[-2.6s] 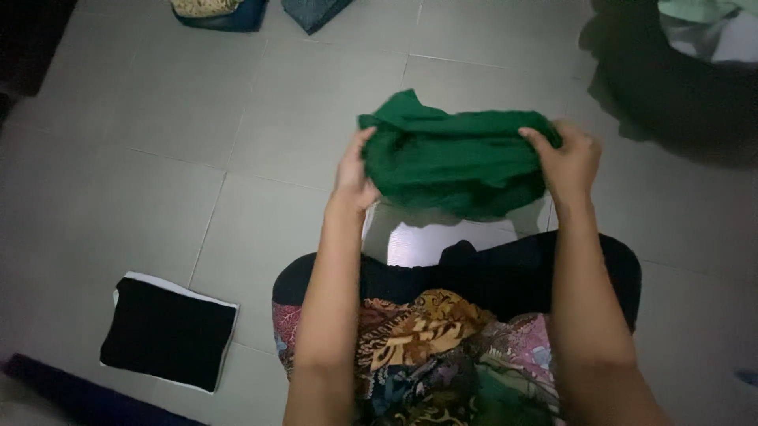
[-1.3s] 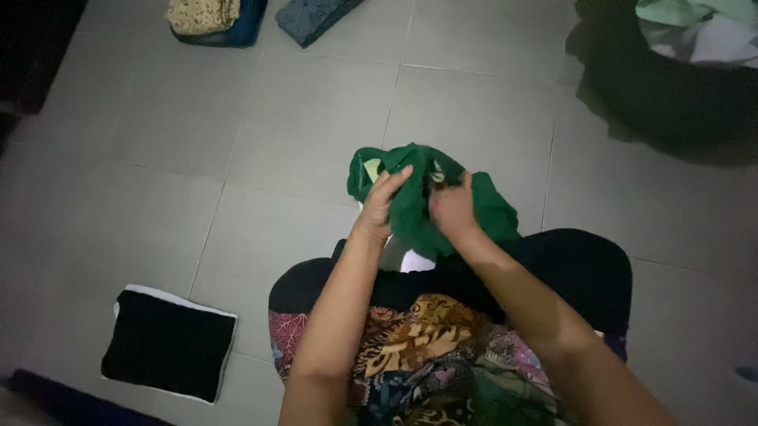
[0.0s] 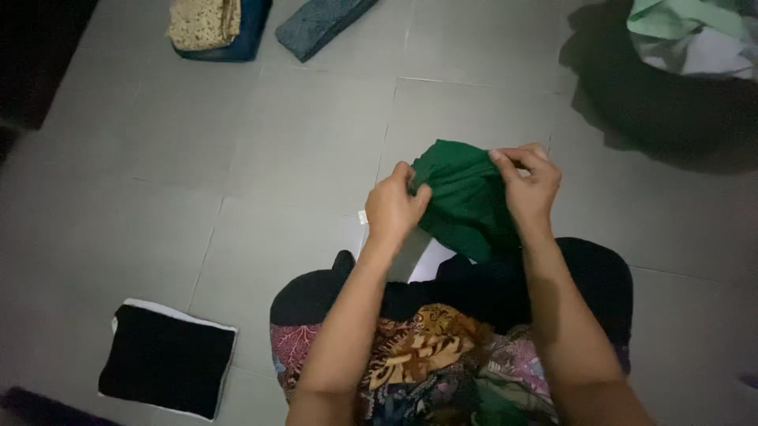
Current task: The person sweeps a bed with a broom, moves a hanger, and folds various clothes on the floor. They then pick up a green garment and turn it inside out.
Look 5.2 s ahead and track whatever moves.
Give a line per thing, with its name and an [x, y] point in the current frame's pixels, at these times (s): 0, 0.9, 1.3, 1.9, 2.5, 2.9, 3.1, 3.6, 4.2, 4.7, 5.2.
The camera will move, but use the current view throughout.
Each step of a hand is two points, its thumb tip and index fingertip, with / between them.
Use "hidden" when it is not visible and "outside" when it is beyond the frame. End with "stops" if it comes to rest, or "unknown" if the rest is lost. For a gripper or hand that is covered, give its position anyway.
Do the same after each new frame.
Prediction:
green garment: [464, 195] [434, 155] [418, 209] [452, 202] [440, 220] [440, 212] [436, 218] [431, 218] [446, 198] [444, 215] [448, 202]
left hand: [427, 185]/[412, 179] [382, 160]/[368, 145] [410, 179]/[409, 156] [446, 203]/[429, 153] [435, 164]/[428, 167] [426, 163]/[421, 178] [437, 168]/[428, 182] [444, 179]/[431, 180] [402, 178]/[415, 158] [451, 179]/[437, 169] [419, 164]/[416, 162]
right hand: [492, 156]/[496, 153] [519, 125]/[516, 133] [439, 186]/[438, 179] [492, 150]/[492, 145] [457, 182]/[451, 173] [516, 163]/[509, 153] [468, 196]/[458, 186] [453, 194]/[453, 187] [562, 148]/[558, 148] [468, 168]/[465, 164] [507, 160]/[508, 149]

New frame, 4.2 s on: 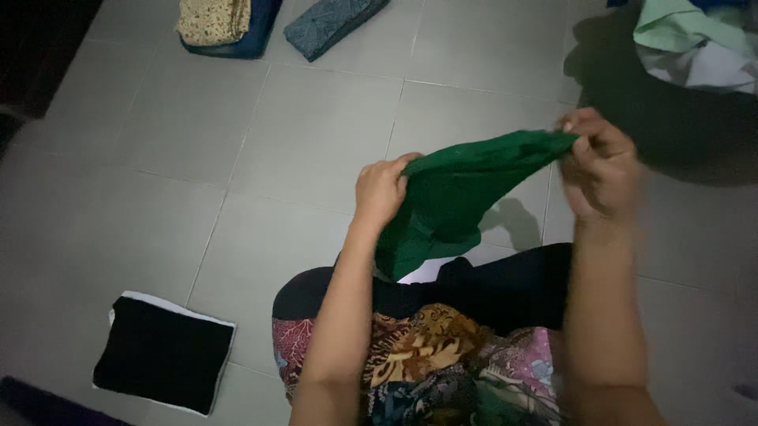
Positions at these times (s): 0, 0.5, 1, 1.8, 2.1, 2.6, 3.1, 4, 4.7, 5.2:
green garment: [452, 195] [450, 212] [454, 200] [443, 212] [463, 203] [459, 213] [452, 219] [453, 199] [447, 218] [452, 205]
left hand: [408, 175]/[422, 155] [458, 176]/[445, 166] [426, 161]/[423, 158] [442, 170]/[436, 163] [436, 184]/[442, 172] [461, 180]/[463, 167] [464, 207]/[466, 197] [430, 169]/[430, 160] [440, 183]/[439, 163] [433, 174]/[430, 153]
right hand: [571, 147]/[567, 147] [476, 166]/[472, 161] [514, 158]/[516, 147] [477, 187]/[472, 178] [530, 163]/[532, 164] [488, 169]/[486, 161] [478, 174]/[478, 170] [524, 163]/[529, 142] [471, 193]/[468, 182] [514, 154]/[515, 153]

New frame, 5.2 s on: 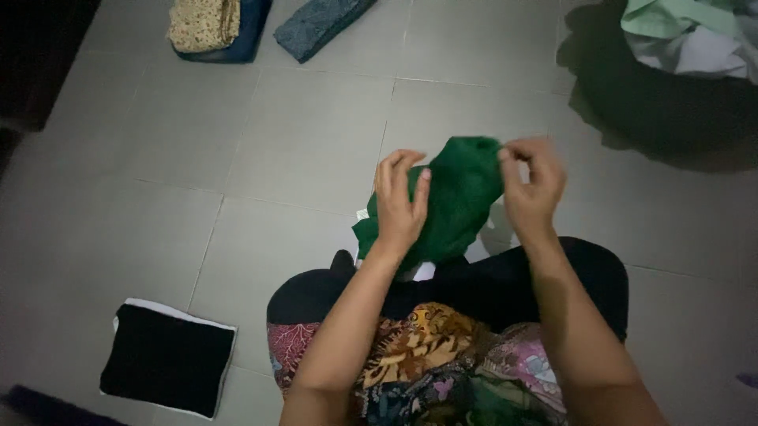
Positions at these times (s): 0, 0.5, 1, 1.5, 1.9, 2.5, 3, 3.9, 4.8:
green garment: [448, 204] [447, 219] [443, 223] [455, 191] [449, 188] [451, 188] [442, 196] [445, 218] [440, 175]
left hand: [427, 173]/[423, 152] [464, 208]/[454, 205] [440, 199]/[439, 185] [443, 136]/[432, 141] [463, 98]/[451, 104] [441, 170]/[435, 132] [421, 188]/[416, 151] [378, 178]/[365, 177] [426, 173]/[410, 182]
right hand: [508, 150]/[508, 148] [507, 164]/[501, 159] [484, 184]/[479, 177] [509, 150]/[513, 139] [478, 145]/[486, 121] [468, 159]/[481, 150] [487, 127]/[487, 127] [435, 204]/[436, 181] [468, 199]/[460, 186]

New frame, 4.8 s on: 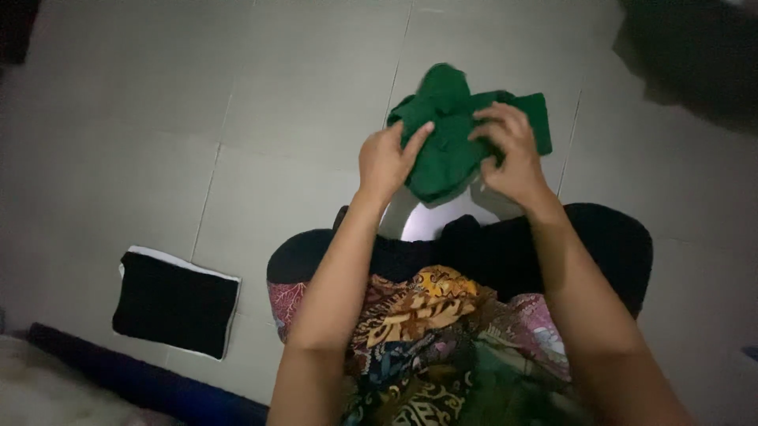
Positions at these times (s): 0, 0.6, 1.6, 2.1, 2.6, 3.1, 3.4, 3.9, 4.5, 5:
green garment: [452, 135] [473, 135] [485, 139] [456, 150] [459, 149] [457, 148] [458, 143] [455, 144] [454, 142] [485, 130]
left hand: [437, 134]/[419, 144] [478, 165]/[485, 138] [447, 152]/[443, 138] [435, 143]/[432, 124] [439, 147]/[437, 135] [435, 137]/[425, 124] [442, 146]/[433, 129] [444, 147]/[434, 132] [439, 143]/[432, 131] [480, 113]/[479, 68]
right hand: [483, 161]/[474, 147] [490, 133]/[490, 104] [538, 111]/[525, 87] [482, 143]/[486, 134] [475, 135]/[475, 127] [464, 159]/[481, 156] [458, 144]/[466, 141] [458, 150]/[460, 142] [478, 132]/[487, 137] [497, 133]/[494, 131]

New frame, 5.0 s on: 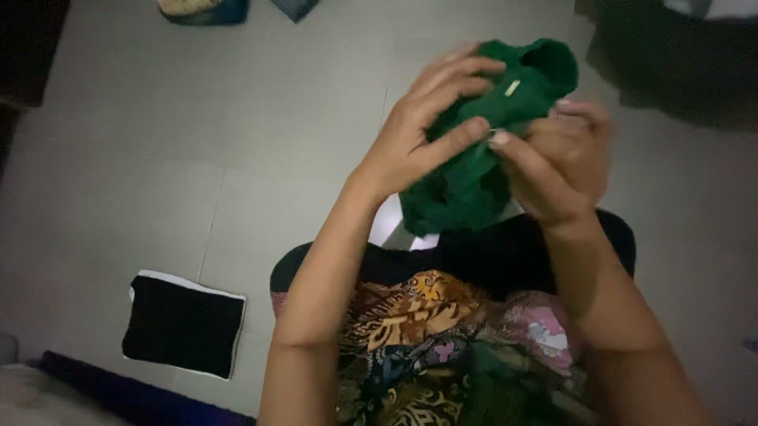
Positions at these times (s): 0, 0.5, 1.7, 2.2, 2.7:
green garment: [478, 135] [464, 168] [478, 191] [472, 199] [462, 184]
left hand: [473, 119]/[471, 77] [449, 121]/[442, 108] [468, 167]/[463, 166] [467, 174]/[456, 171] [445, 153]/[426, 145]
right hand: [490, 138]/[486, 136] [482, 158]/[489, 120] [479, 180]/[496, 169] [476, 179]/[485, 172] [490, 189]/[495, 141]

